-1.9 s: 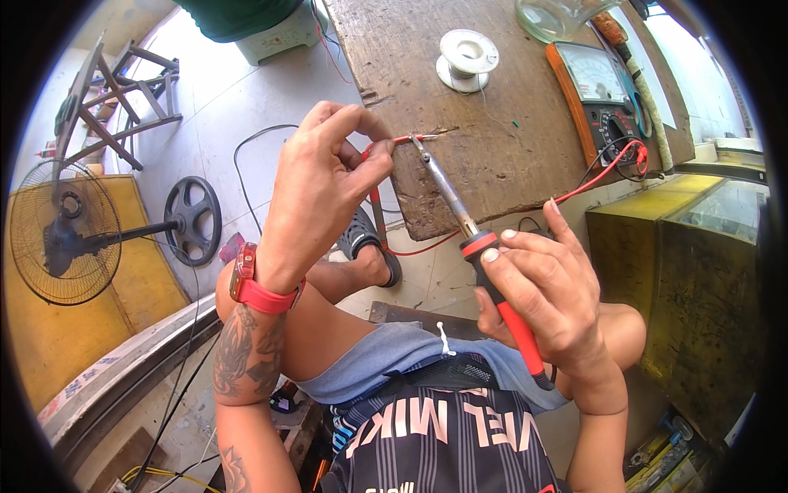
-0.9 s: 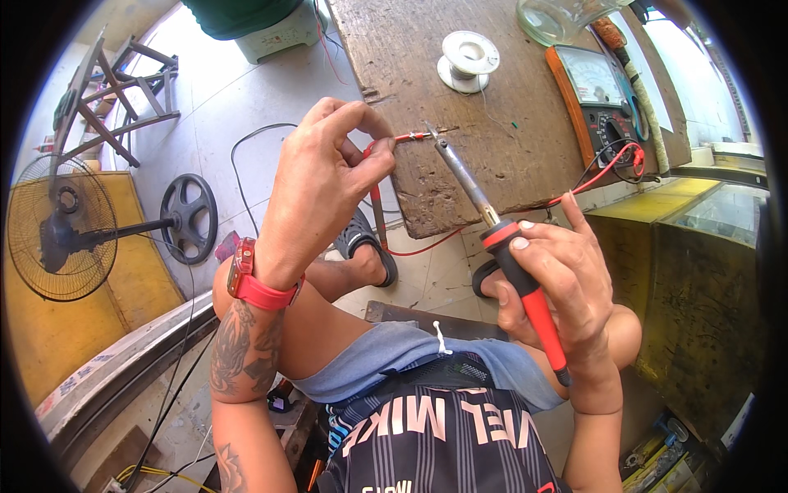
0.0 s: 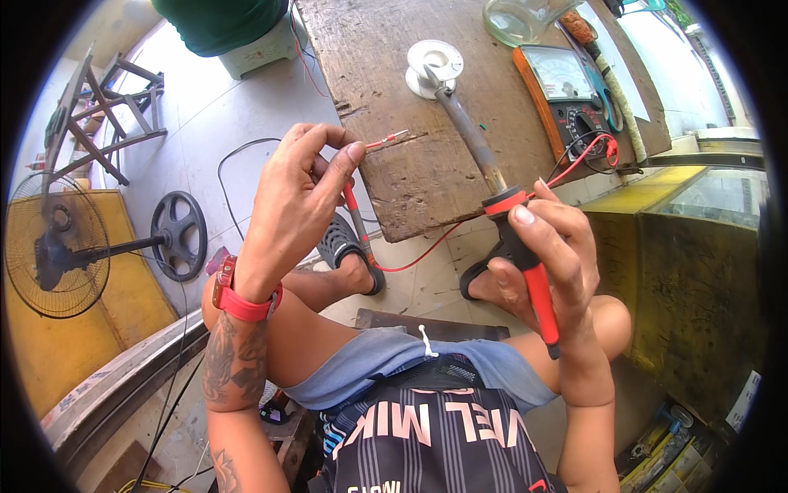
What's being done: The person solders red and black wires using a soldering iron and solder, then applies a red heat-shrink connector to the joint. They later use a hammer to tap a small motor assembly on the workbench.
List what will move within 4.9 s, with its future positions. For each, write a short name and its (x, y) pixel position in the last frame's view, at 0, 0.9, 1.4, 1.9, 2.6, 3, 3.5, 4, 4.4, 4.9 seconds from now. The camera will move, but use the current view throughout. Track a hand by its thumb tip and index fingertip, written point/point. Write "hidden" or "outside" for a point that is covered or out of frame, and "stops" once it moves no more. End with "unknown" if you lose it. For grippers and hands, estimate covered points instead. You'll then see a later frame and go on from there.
red and black soldering iron: (505, 205) (502, 197) (497, 149) (489, 150) (540, 154) (708, 223) (568, 184) (583, 191) (607, 204) (607, 204)
red multimeter test probe: (350, 197) (350, 207) (385, 238) (386, 241) (359, 205) (347, 168) (338, 107) (375, 122) (410, 145) (470, 182)
left hand: (360, 150)/(346, 154) (368, 165)/(355, 159) (409, 202)/(404, 184) (403, 200)/(398, 180) (364, 173)/(363, 158) (356, 117)/(352, 114) (342, 92)/(342, 90) (375, 87)/(367, 88) (420, 93)/(438, 95) (448, 130)/(478, 133)
right hand: (479, 262)/(505, 219) (476, 249)/(481, 221) (480, 218)/(472, 190) (474, 212)/(465, 187) (510, 216)/(554, 183) (708, 233)/(711, 232) (562, 192)/(564, 181) (577, 221)/(576, 215) (539, 239)/(539, 215) (462, 199)/(451, 187)

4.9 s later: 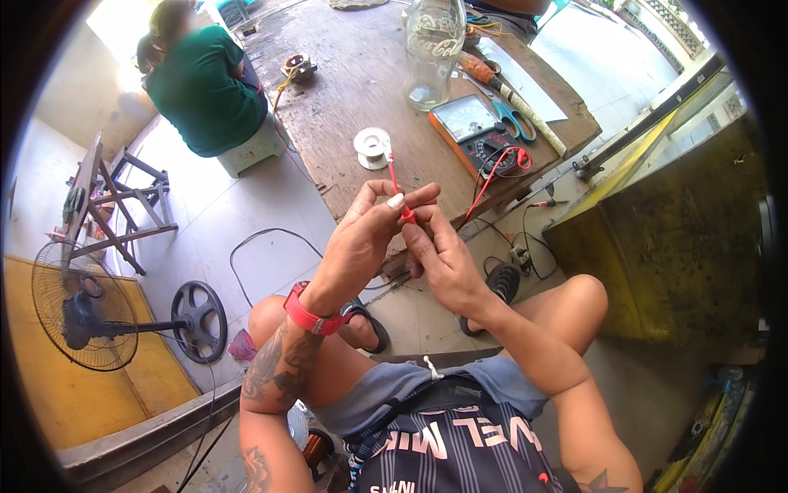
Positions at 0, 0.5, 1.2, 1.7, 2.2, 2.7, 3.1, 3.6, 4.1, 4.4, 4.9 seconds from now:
red multimeter test probe: (408, 216) (421, 225) (411, 219) (413, 216) (414, 227) (417, 231) (418, 225) (401, 218) (392, 205) (407, 221) (400, 225)
left hand: (380, 185)/(404, 182) (355, 173)/(369, 166) (387, 208)/(373, 179) (346, 181)/(344, 173) (391, 224)/(382, 220) (393, 230)/(384, 225) (387, 225)/(376, 221) (376, 197)/(381, 207) (382, 198)/(398, 202) (392, 217)/(407, 220) (397, 232)/(393, 229)
right hand: (405, 228)/(401, 225) (424, 234)/(416, 234) (413, 230)/(413, 218) (416, 231)/(418, 215) (420, 239)/(417, 223) (427, 243)/(423, 224) (428, 239)/(425, 220) (405, 232)/(416, 215) (404, 236)/(409, 206) (430, 209)/(422, 201) (435, 202)/(432, 198)

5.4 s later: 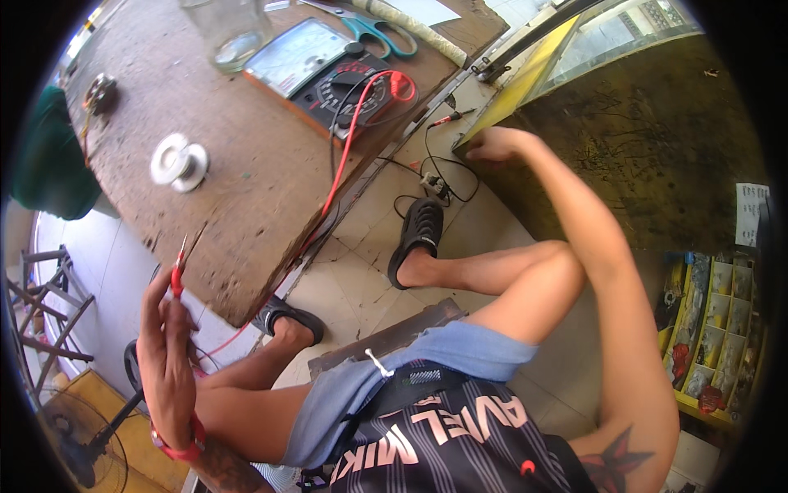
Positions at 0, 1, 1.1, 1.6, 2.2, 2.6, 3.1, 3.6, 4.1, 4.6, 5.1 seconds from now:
red and black soldering iron: (453, 117) (468, 100) (480, 98) (623, 141) outside (149, 484) (148, 487) (146, 490) (147, 488) stops
red multimeter test probe: (177, 281) (217, 277) (213, 274) (219, 291) (225, 298) stops
left hand: (173, 304)/(175, 274) (202, 311)/(200, 270) (202, 306)/(200, 266) (210, 322)/(207, 289) (222, 349)/(210, 299) (224, 350)/(211, 300) (230, 345)/(206, 296) (226, 341)/(208, 296) stops
right hand: (469, 155)/(472, 153) (464, 101)/(467, 97) (495, 99)/(494, 97) (660, 209)/(631, 160) (412, 369)/(378, 329) (400, 369)/(356, 339) (399, 370)/(354, 339) (397, 371)/(349, 344) (397, 370)/(352, 339) (403, 372)/(360, 337) (398, 373)/(352, 341)

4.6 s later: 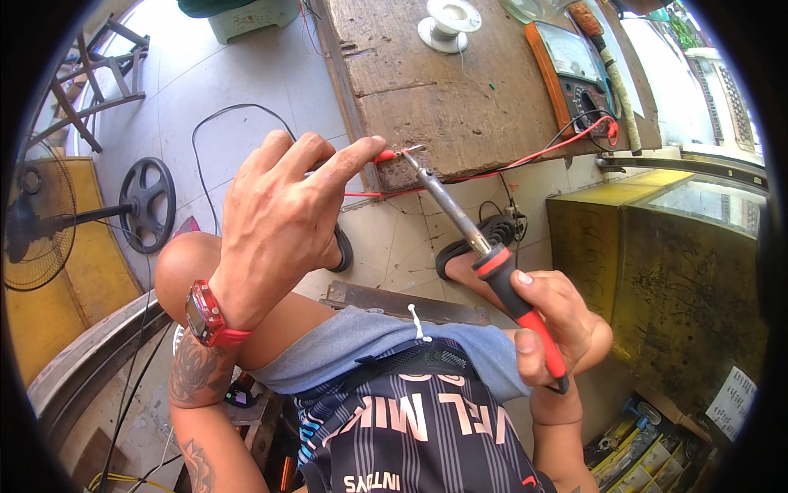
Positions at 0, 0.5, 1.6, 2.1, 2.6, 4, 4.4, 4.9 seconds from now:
right hand: (514, 330)/(519, 275) (511, 328)/(512, 273) (502, 332)/(502, 283) (497, 332)/(498, 284) (511, 335)/(514, 282) (515, 335)/(515, 279) (507, 342)/(501, 291) (502, 343)/(498, 295)

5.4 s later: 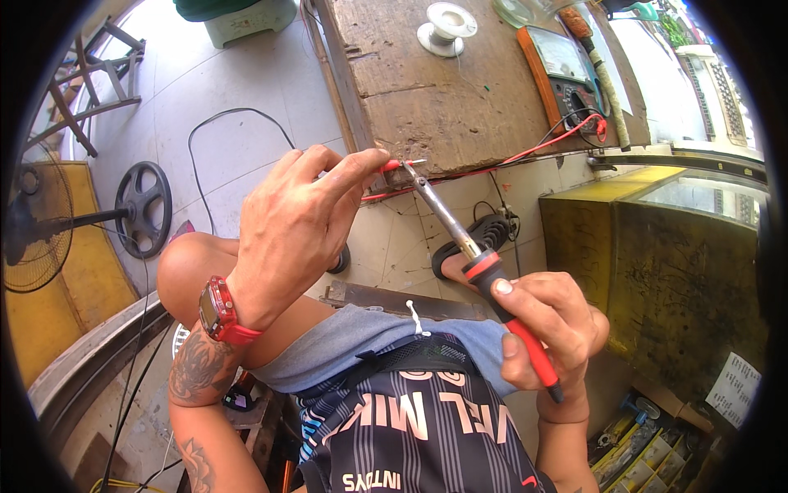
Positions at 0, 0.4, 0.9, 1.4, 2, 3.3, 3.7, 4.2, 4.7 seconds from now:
red and black soldering iron: (481, 265) (490, 271) (453, 157) (436, 139) (498, 228) (461, 289) stops
left hand: (358, 187)/(376, 155) (365, 189)/(375, 169) (361, 191)/(375, 174) (362, 191)/(377, 176) (375, 189)/(375, 172) (363, 193)/(375, 171) stops
right hand: (506, 334)/(499, 287) (507, 337)/(508, 289) (443, 230)/(427, 200) (432, 211)/(407, 173) (469, 299)/(506, 246) (470, 350)/(477, 301) stops

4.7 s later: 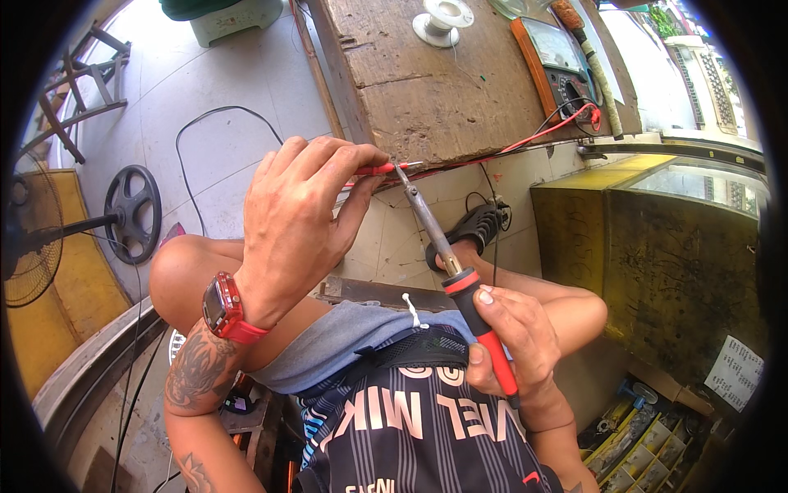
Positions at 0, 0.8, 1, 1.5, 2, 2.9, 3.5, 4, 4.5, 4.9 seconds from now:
red and black soldering iron: (462, 283) (458, 284) (458, 284) (506, 279) (644, 237) (527, 178) (539, 171) stops
red multimeter test probe: (382, 169) (381, 169) (381, 168) (381, 169) (375, 164) (355, 138) (339, 131) (448, 140) (449, 156) (452, 160)
left hand: (361, 182)/(371, 161) (364, 183)/(373, 163) (365, 184)/(373, 163) (363, 181)/(372, 159) (365, 178)/(367, 155) (354, 146)/(342, 132) (341, 147)/(337, 137) (439, 153)/(433, 133) (441, 171)/(434, 151) (443, 173)/(435, 156)
right hand: (474, 341)/(479, 294) (469, 341)/(474, 297) (468, 340)/(474, 297) (501, 345)/(528, 293) (612, 293)/(651, 270) (522, 183)/(520, 175) (517, 229)/(516, 224) (521, 155)/(524, 108) (497, 157)/(506, 140) (491, 163)/(499, 141)

